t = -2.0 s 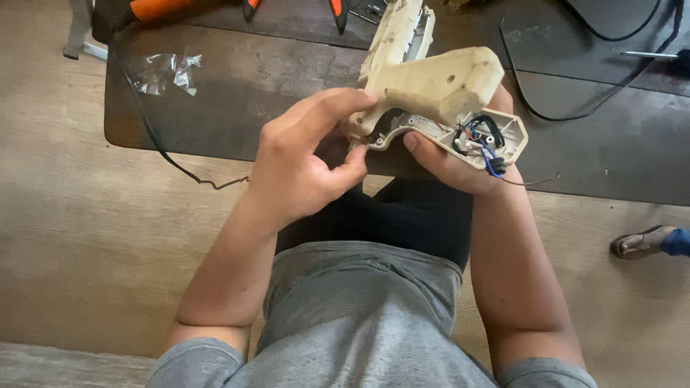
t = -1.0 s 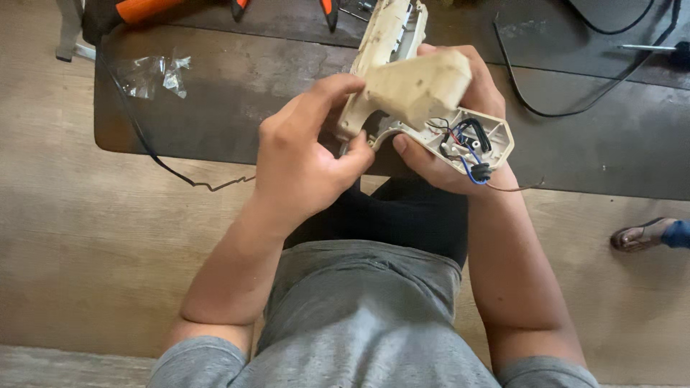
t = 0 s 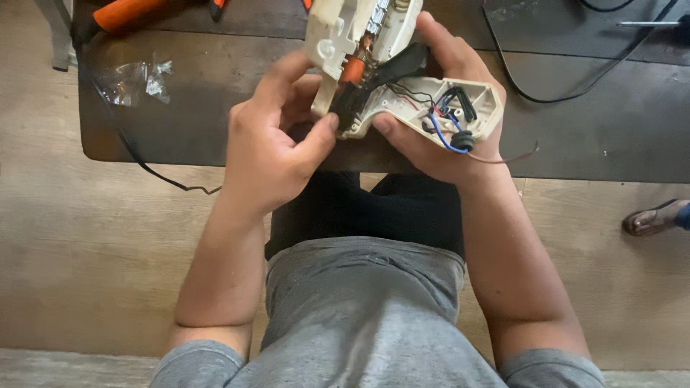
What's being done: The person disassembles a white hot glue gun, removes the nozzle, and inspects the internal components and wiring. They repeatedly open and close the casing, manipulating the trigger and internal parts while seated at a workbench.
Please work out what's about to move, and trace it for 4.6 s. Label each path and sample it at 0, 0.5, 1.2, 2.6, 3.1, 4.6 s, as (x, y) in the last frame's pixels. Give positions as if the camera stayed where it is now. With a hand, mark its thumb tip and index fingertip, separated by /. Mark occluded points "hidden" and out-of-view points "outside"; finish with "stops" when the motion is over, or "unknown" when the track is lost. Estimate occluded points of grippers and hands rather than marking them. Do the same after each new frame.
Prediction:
white hot glue gun: (377, 78) (379, 82) (373, 73) (385, 92) (384, 93) (407, 115)
left hand: (333, 119)/(316, 55) (333, 124)/(319, 62) (324, 113)/(310, 49) (338, 139)/(330, 64) (339, 133)/(334, 76) (358, 166)/(359, 101)
right hand: (375, 119)/(427, 29) (381, 118)/(419, 65) (372, 115)/(420, 36) (382, 135)/(429, 84) (376, 130)/(429, 86) (462, 207)/(467, 136)

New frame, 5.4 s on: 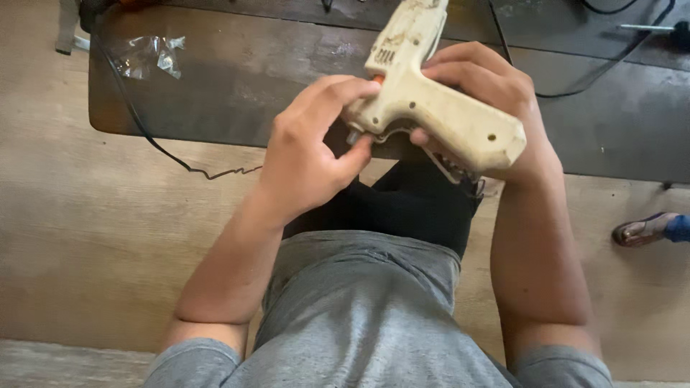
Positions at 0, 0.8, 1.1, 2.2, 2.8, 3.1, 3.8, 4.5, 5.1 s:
white hot glue gun: (423, 97) (428, 87) (420, 84) (411, 83) (411, 78) (426, 76) (393, 30) (395, 35) (391, 37)
left hand: (369, 138)/(372, 86) (365, 131)/(369, 95) (357, 119)/(362, 80) (365, 118)/(356, 117) (364, 120)/(354, 111) (449, 30)/outside outside outside outside
right hand: (401, 133)/(425, 77) (421, 90)/(434, 65) (421, 91)/(435, 62) (440, 123)/(450, 88) (430, 127)/(444, 96) (411, 139)/(434, 89) outside outside outside

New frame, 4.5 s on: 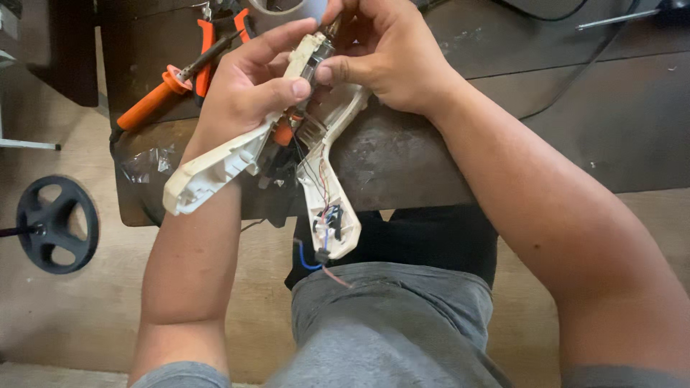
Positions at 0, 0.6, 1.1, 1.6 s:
white hot glue gun: (296, 131) (297, 132) (295, 124) (309, 123)
left hand: (302, 89)/(308, 25) (307, 83)/(310, 24) (257, 47)/(299, 23) (279, 154)/(274, 109)
right hand: (319, 73)/(321, 29) (321, 67)/(323, 23) (329, 51)/(325, 27) (334, 38)/(328, 31)

